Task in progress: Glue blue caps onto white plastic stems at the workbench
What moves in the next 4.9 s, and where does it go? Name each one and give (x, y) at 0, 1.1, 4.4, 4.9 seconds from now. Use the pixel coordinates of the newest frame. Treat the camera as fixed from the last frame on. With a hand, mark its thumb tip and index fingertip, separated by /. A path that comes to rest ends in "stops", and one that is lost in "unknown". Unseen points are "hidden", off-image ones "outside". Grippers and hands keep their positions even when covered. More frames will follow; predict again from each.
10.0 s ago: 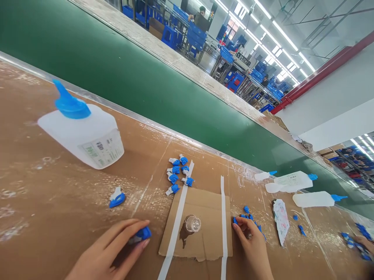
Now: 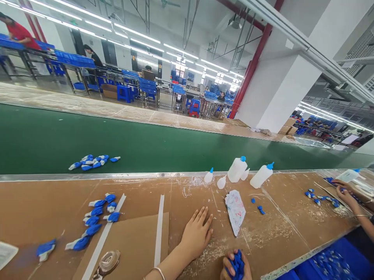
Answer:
handful of blue caps: (237, 266) hidden (189, 231) (189, 231)
bunch of blue and white stem pieces: (96, 218) (96, 218) hidden (33, 243)
right hand: (239, 244)/(232, 248) (154, 188)/(158, 178) (182, 279)/(186, 269) (182, 276)/(185, 271)

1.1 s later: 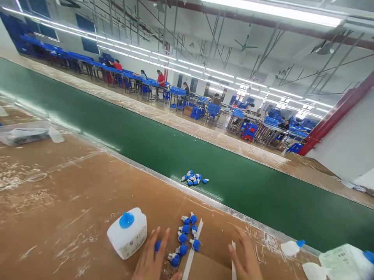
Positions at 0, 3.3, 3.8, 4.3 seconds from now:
bunch of blue and white stem pieces: (186, 237) hidden (147, 243) (147, 243)
right hand: (235, 246)/(236, 230) outside outside outside

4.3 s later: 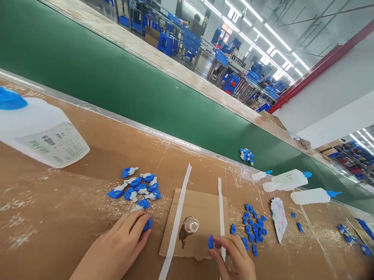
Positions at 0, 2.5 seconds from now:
left hand: (144, 225)/(150, 219) (159, 198)/(157, 198)

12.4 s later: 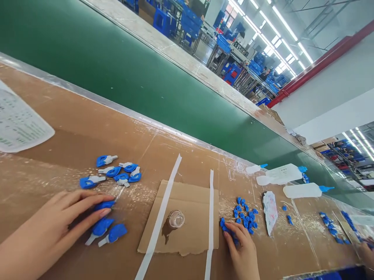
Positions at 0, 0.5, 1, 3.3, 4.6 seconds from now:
blue and white stem piece: hidden hidden (140, 177) hidden (128, 208)
small blue cap: hidden hidden (223, 225) (217, 219) (213, 223)
left hand: (99, 209)/(110, 201) (112, 182)/(123, 177) (142, 179)/(137, 176) unknown

